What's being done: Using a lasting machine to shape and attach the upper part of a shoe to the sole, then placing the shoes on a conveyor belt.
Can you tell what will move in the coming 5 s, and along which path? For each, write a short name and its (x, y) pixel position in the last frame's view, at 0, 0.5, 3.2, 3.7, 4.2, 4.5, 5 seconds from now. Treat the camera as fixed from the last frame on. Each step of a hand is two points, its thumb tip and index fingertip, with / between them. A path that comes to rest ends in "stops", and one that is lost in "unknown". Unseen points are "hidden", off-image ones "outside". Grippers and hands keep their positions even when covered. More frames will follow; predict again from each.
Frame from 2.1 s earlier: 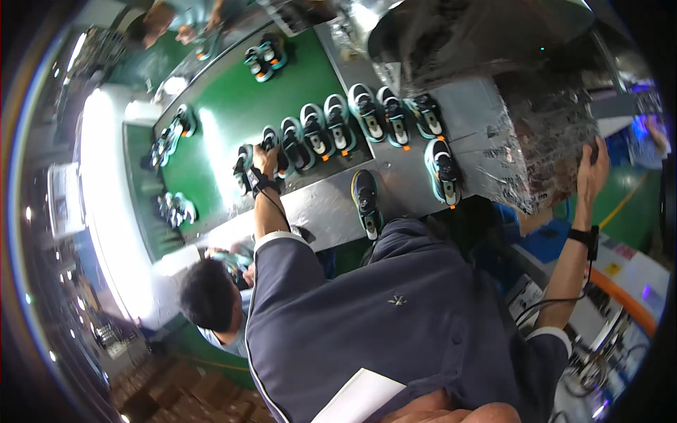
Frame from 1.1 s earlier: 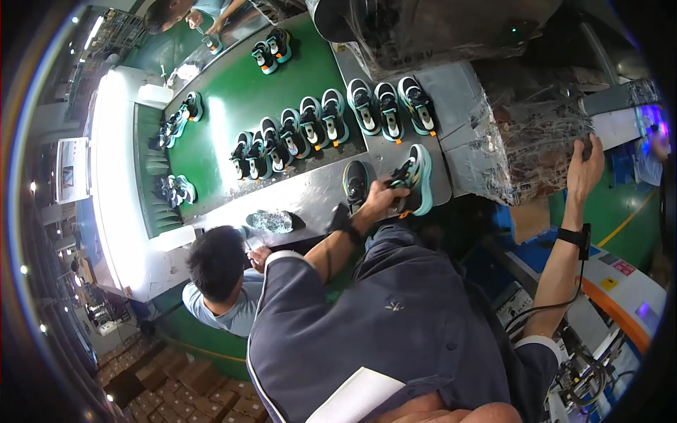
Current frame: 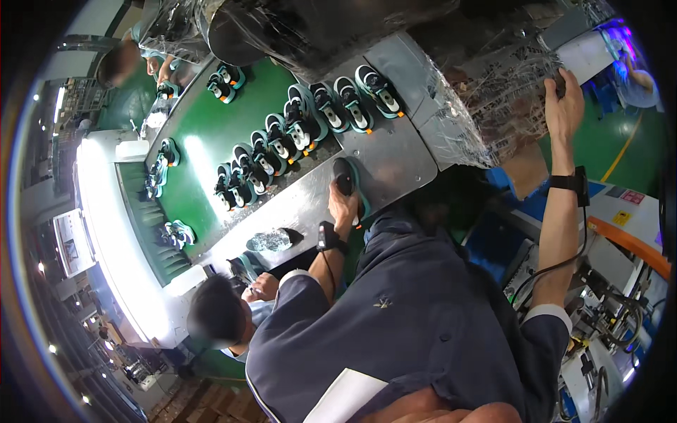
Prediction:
black sneaker with teal and yellow sole: (348, 185) (410, 146) (412, 135) stops
black sneaker with teal and yellow sole: hidden hidden hidden (581, 340) (529, 391) (520, 397) (558, 342)
black sneaker with teal and yellow sole: hidden hidden hidden (557, 338) (557, 338) (559, 340) (571, 306)
left hand: (359, 188)/(335, 180) (419, 150)/(390, 128) (443, 179)/(443, 165) (575, 299)/(575, 298) (557, 355)/(566, 339) (553, 339)/(564, 331) (575, 302)/(576, 291)

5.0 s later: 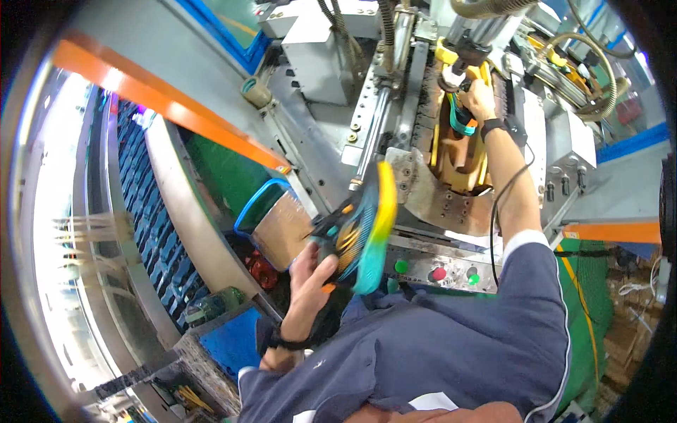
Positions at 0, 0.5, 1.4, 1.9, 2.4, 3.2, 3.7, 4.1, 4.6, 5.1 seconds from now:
black sneaker with teal and yellow sole: (461, 106) (459, 133) hidden hidden hidden hidden hidden hidden hidden hidden
black sneaker with teal and yellow sole: (358, 229) (324, 313) outside outside outside hidden hidden hidden hidden hidden
white and black sneaker with mint sole: hidden hidden hidden hidden hidden (228, 394) (503, 244) (565, 211) (488, 122) (478, 120)
white and black sneaker with mint sole: hidden hidden hidden hidden hidden hidden (546, 204) (492, 117) (466, 217) (319, 335)
left hand: (336, 258)/(333, 235) (320, 332)/(320, 319) outside outside outside (244, 420)/(219, 395) (468, 242)/(460, 217) (490, 132)/(471, 116) (425, 231)/(421, 211) (327, 339)/(322, 328)
right hand: (463, 90)/(475, 85) (392, 234)/(388, 227) (156, 390)/(150, 391) unknown

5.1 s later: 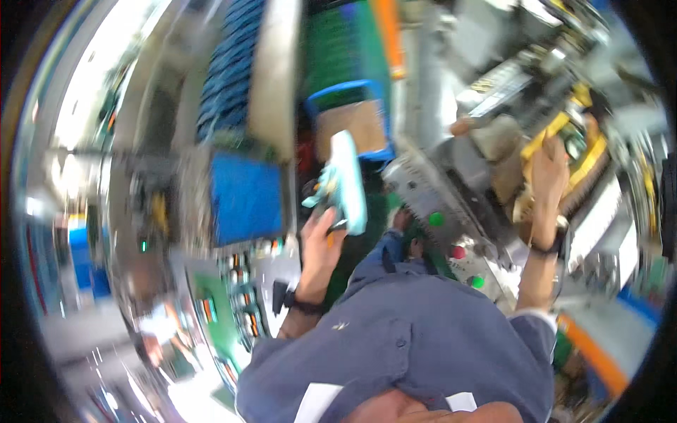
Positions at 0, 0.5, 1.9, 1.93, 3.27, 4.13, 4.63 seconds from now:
white and black sneaker with mint sole: (341, 185) (304, 274) (203, 287) stops
black sneaker with teal and yellow sole: hidden hidden (110, 160) (108, 160) (558, 291) (601, 197) (595, 204)
black sneaker with teal and yellow sole: hidden hidden hidden hidden (608, 270) (570, 229) (372, 249)
left hand: (333, 213)/(335, 201) (314, 274)/(320, 267) (217, 276)/(211, 283) (218, 275)/(214, 281) (547, 247)/(549, 235) (531, 222)/(530, 210) (362, 261)/(366, 247)
right hand: (543, 150)/(552, 138) (437, 189)/(436, 180) (112, 140)/(108, 127) (112, 141)/(106, 130) (546, 295)/(571, 280) (611, 194)/(617, 198) (562, 179)/(566, 176)

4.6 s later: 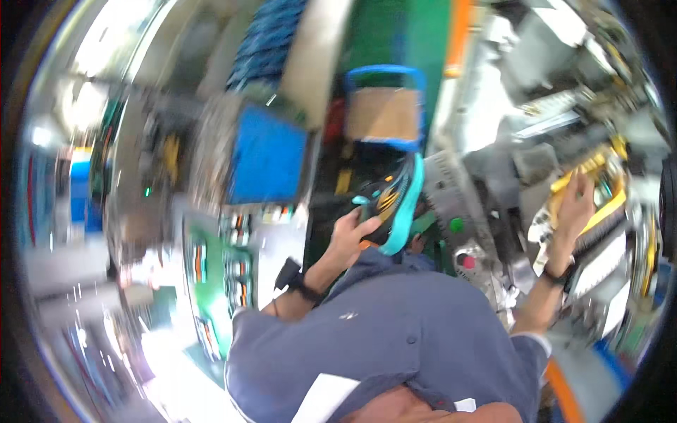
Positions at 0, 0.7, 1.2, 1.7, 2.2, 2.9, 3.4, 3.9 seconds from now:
black sneaker with teal and yellow sole: (392, 204) (280, 238) (273, 223) (277, 225) stops
black sneaker with teal and yellow sole: hidden hidden hidden (127, 103) (109, 132) (333, 161) (571, 325) (599, 318)
black sneaker with teal and yellow sole: hidden hidden hidden hidden hidden hidden (606, 259) (599, 211)
left hand: (377, 220)/(382, 209) (290, 234)/(291, 236) (297, 218)/(284, 225) (275, 234)/(276, 236) (200, 215)/(208, 190) (337, 198)/(334, 155) (584, 264)/(586, 238) (593, 210)/(593, 195)
right hand: (572, 181)/(575, 180) (465, 157)/(468, 148) (127, 121)/(122, 117) (132, 105)/(122, 99) (98, 126)/(92, 117) (342, 216)/(383, 157) (561, 336)/(578, 337) (598, 327)/(606, 330)

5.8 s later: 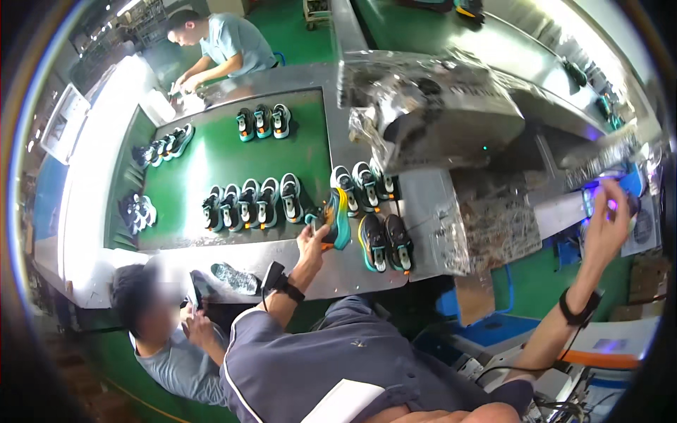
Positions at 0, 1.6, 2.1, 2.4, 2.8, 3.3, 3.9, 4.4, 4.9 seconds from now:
black sneaker with teal and yellow sole: hidden hidden hidden hidden hidden outside outside outside (490, 382)
white and black sneaker with mint sole: (280, 119) (267, 102) (261, 119) (271, 119) stops
black sneaker with teal and yellow sole: (332, 219) (318, 113) stops
black sneaker with teal and yellow sole: hidden hidden hidden (425, 4) (531, 51) (519, 378) outside outside outside
left hand: (332, 230)/(327, 225) (266, 112)/(255, 111) (267, 125)/(254, 122) (267, 130)/(247, 126) (387, 227)/(403, 231) (521, 370)/(519, 383) outside outside (474, 384)/(475, 373)

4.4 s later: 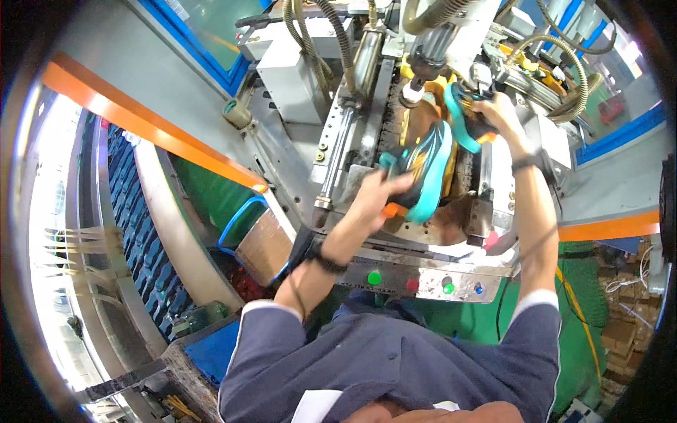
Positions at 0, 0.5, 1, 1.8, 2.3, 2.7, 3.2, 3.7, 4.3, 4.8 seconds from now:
black sneaker with teal and yellow sole: (419, 172) (293, 320) (336, 383) (298, 408) (298, 408) (298, 408) (298, 408) (298, 408) (298, 408) hidden
black sneaker with teal and yellow sole: (468, 114) (413, 118) (424, 140) hidden hidden hidden hidden hidden hidden hidden
black sneaker with teal and yellow sole: hidden hidden hidden hidden hidden hidden hidden hidden outside (425, 272)
pair of white and black sneakers: (268, 410) (268, 410) (268, 410) (268, 410) (276, 416) outside outside outside hidden hidden
white and black sneaker with mint sole: (248, 395) (248, 395) (248, 395) (248, 395) (248, 395) (248, 395) (244, 398) (283, 415) hidden hidden
left hand: (402, 182)/(405, 174) (308, 337)/(301, 321) (341, 384)/(340, 381) (266, 404)/(276, 418) (279, 414)/(286, 414) (283, 418)/outside (247, 389)/(247, 396) (288, 412)/(289, 418) (254, 412)/(265, 391) (411, 292)/(397, 257)
right hand: (468, 107)/(484, 105) (413, 122)/(422, 106) (363, 249)/(357, 245) (149, 404)/(143, 402) (120, 411)/(115, 406) (123, 422)/(116, 417) outside unknown

